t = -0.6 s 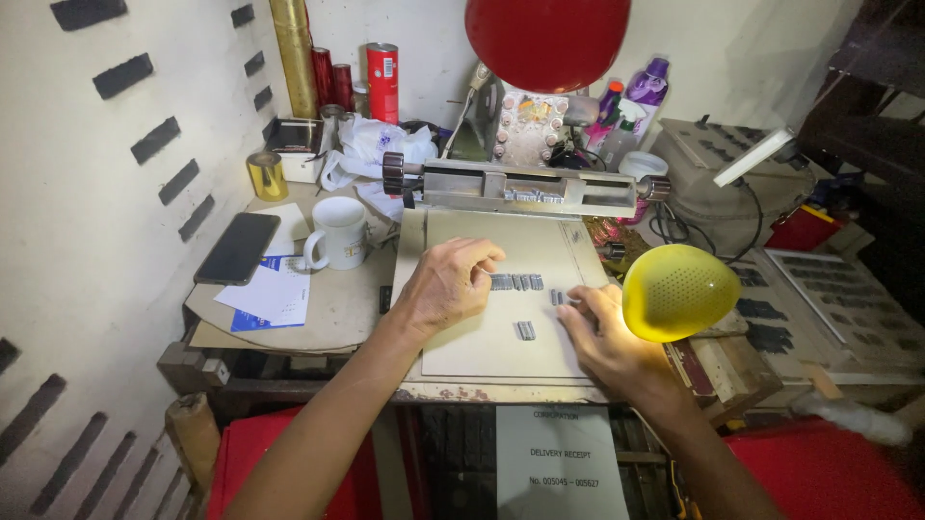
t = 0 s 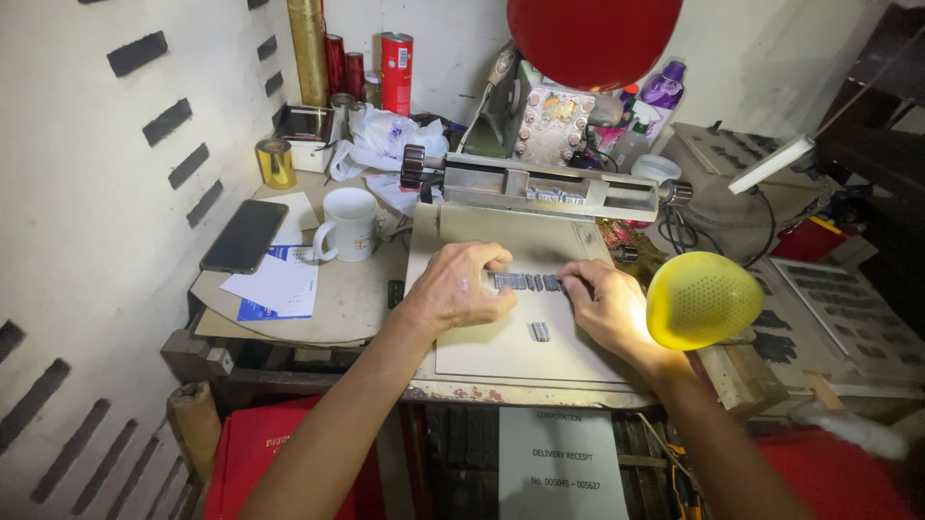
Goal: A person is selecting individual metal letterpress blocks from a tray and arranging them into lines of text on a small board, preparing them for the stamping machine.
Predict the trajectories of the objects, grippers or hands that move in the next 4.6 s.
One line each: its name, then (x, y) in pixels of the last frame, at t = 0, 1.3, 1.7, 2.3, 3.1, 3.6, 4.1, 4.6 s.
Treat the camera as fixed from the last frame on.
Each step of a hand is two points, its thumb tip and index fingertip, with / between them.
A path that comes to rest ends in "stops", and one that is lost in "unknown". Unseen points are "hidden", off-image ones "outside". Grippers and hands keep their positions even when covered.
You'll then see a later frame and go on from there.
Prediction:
row of metal type blocks: (519, 282) (513, 280) (517, 280) (518, 282) (521, 290) (513, 338) stops
small metal type block: (539, 331) (539, 331) (539, 331) (575, 284) hidden hidden hidden hidden
left hand: (504, 288)/(510, 266) (516, 288)/(521, 279) (520, 290)/(526, 274) (516, 292)/(518, 271) (517, 295)/(525, 290) (506, 343)/(515, 332) (488, 346)/(497, 330) (508, 340)/(515, 329)
right hand: (569, 279)/(560, 275) (532, 292)/(526, 277) (541, 326)/(539, 324) (568, 290)/(575, 288) (550, 299)/(542, 288) (551, 350)/(528, 328) (548, 350)/(528, 325) (544, 346)/(518, 321)

